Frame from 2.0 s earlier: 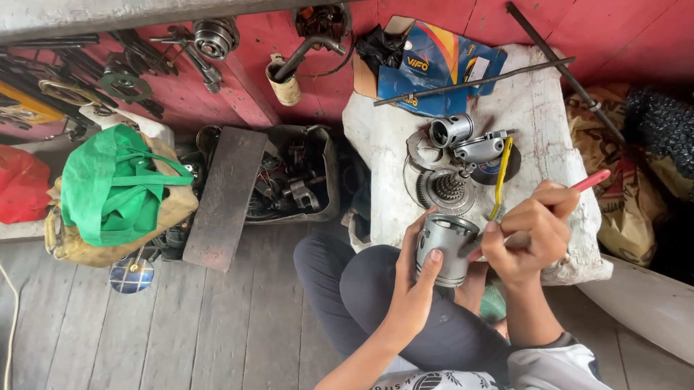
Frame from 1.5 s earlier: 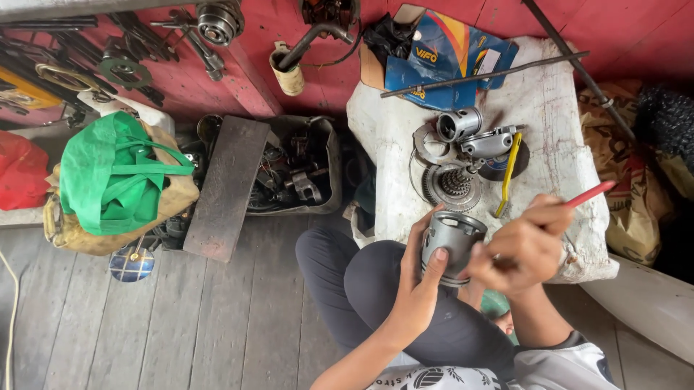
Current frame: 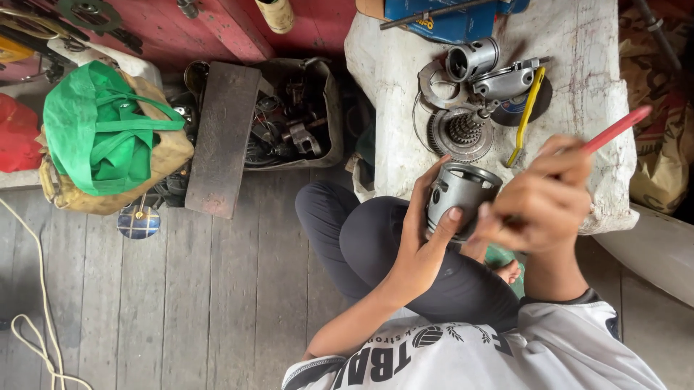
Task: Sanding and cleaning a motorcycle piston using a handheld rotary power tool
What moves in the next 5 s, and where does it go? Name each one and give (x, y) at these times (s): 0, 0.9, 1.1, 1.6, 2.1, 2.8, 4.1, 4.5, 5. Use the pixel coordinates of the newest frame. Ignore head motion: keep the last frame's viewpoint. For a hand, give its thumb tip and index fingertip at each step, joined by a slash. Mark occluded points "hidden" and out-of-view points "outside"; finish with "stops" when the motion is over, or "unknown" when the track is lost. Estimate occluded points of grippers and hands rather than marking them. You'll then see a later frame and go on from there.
red-handled metal file: (560, 170) (577, 165) (540, 184) (544, 181) (575, 163) (547, 179) (546, 194) (539, 200) (562, 197)
left hand: (458, 213)/(449, 162) (470, 216)/(457, 163) (465, 217)/(455, 164) stops
right hand: (478, 204)/(496, 211) (493, 192)/(519, 210) (468, 210)/(484, 226) (467, 209)/(485, 221) (489, 192)/(509, 209) (478, 205)/(491, 217) (474, 213)/(494, 229) (477, 215)/(489, 225) (491, 208)/(504, 221)

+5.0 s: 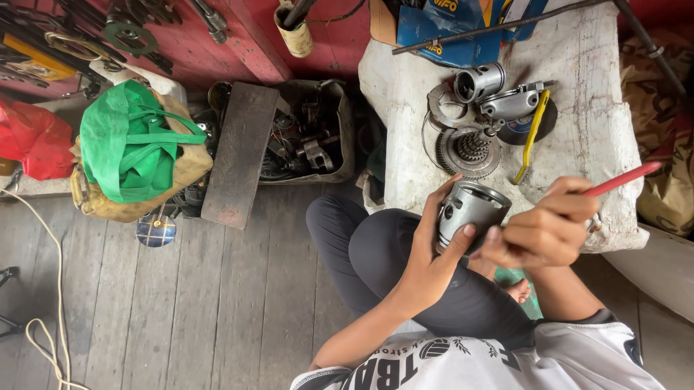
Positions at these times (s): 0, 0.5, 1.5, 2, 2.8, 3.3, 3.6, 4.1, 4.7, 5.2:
red-handled metal file: (564, 208) (570, 200) (560, 190) (578, 192) (579, 198) (566, 190) (539, 222) (552, 219) (580, 196) (573, 191)
right hand: (496, 219)/(508, 231) (508, 214)/(521, 228) (511, 207)/(524, 219) (524, 204)/(536, 219) (518, 211)/(530, 226) (517, 207)/(534, 218) (487, 233)/(499, 241) (495, 230)/(507, 240) (522, 205)/(536, 220) (522, 205)/(536, 216)

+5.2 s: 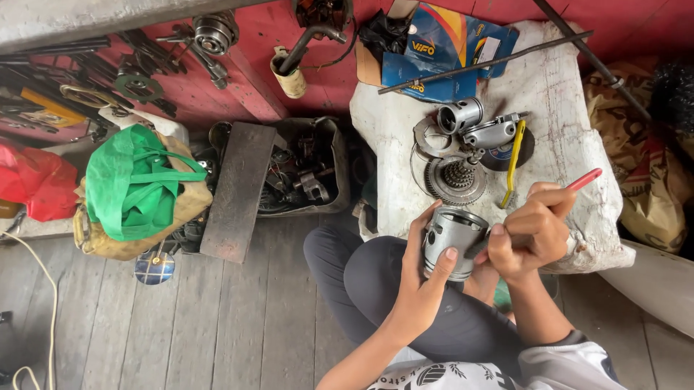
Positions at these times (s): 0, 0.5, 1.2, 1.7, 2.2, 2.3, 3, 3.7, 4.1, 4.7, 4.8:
red-handled metal file: (537, 214) (531, 222) (509, 260) (518, 259) (521, 252) (537, 231) (543, 226) (518, 246) (522, 241) (512, 247) (520, 237)
right hand: (494, 229)/(507, 239) (492, 233)/(504, 245) (463, 272)/(474, 280) (469, 267)/(478, 277) (473, 263)/(484, 272) (492, 242)/(504, 254) (501, 232)/(517, 247) (481, 256)/(493, 266) (484, 250)/(495, 261) (475, 257)/(486, 267) (483, 247)/(493, 258)

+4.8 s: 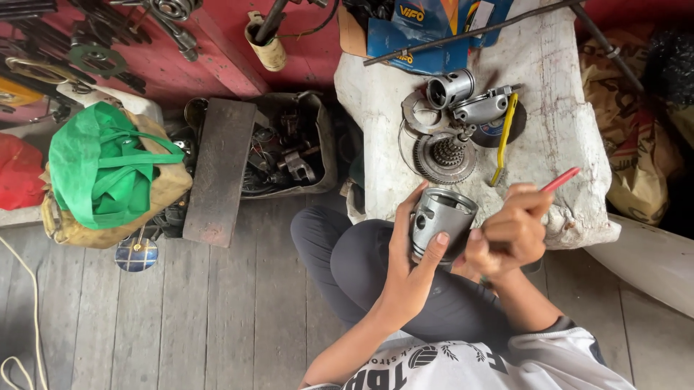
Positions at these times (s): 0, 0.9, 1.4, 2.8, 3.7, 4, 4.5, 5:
red-handled metal file: (516, 217) (504, 229) (518, 234) (537, 211) (541, 201) (517, 225) (514, 223) (523, 222)
right hand: (477, 228)/(486, 239) (468, 241)/(479, 250) (474, 245)/(484, 254) (487, 224)/(500, 235) (494, 217)/(507, 228) (473, 241)/(481, 248) (472, 237)/(481, 245) (476, 235)/(487, 244)

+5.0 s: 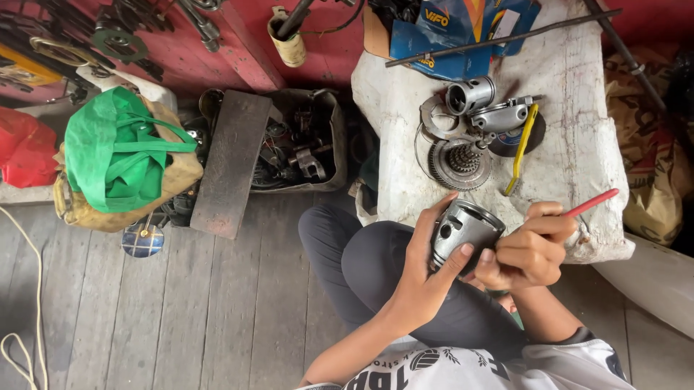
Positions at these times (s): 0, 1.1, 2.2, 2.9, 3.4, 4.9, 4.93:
silver motorcycle piston: (465, 236) (461, 235) (463, 237) (455, 234) (456, 234) (444, 239) (445, 240)
red-handled metal file: (539, 233) (531, 241) (542, 219) (517, 241) (521, 243) (522, 246) (523, 249)
left hand: (470, 248)/(458, 196) (466, 246)/(452, 196) (464, 246)/(453, 197) (453, 244)/(445, 195) (456, 249)/(446, 197) (463, 261)/(440, 200) (463, 261)/(441, 201)
right hand: (490, 244)/(501, 254) (484, 249)/(494, 258) (505, 232)/(512, 243) (476, 252)/(483, 261) (480, 251)/(489, 260) (479, 256)/(489, 264) (476, 259)/(489, 267)

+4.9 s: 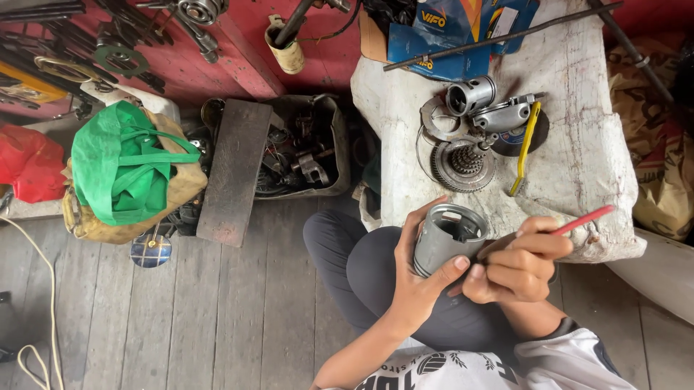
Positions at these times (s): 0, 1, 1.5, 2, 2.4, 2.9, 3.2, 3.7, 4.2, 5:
red-handled metal file: (530, 248) (543, 223) (549, 214) (549, 223) (547, 218) (540, 230) (554, 215) (559, 217) (550, 226) (566, 224)
left hand: (468, 262)/(444, 200) (478, 265)/(448, 201) (477, 261)/(448, 199) (475, 257)/(447, 195) stops
right hand: (482, 259)/(495, 267) (506, 238)/(515, 249) (513, 226)/(522, 241) (503, 234)/(514, 246) (504, 229)/(514, 242) (496, 240)/(507, 251) (512, 228)/(522, 242) (513, 227)/(523, 242) (503, 234)/(514, 247) (515, 226)/(525, 246)

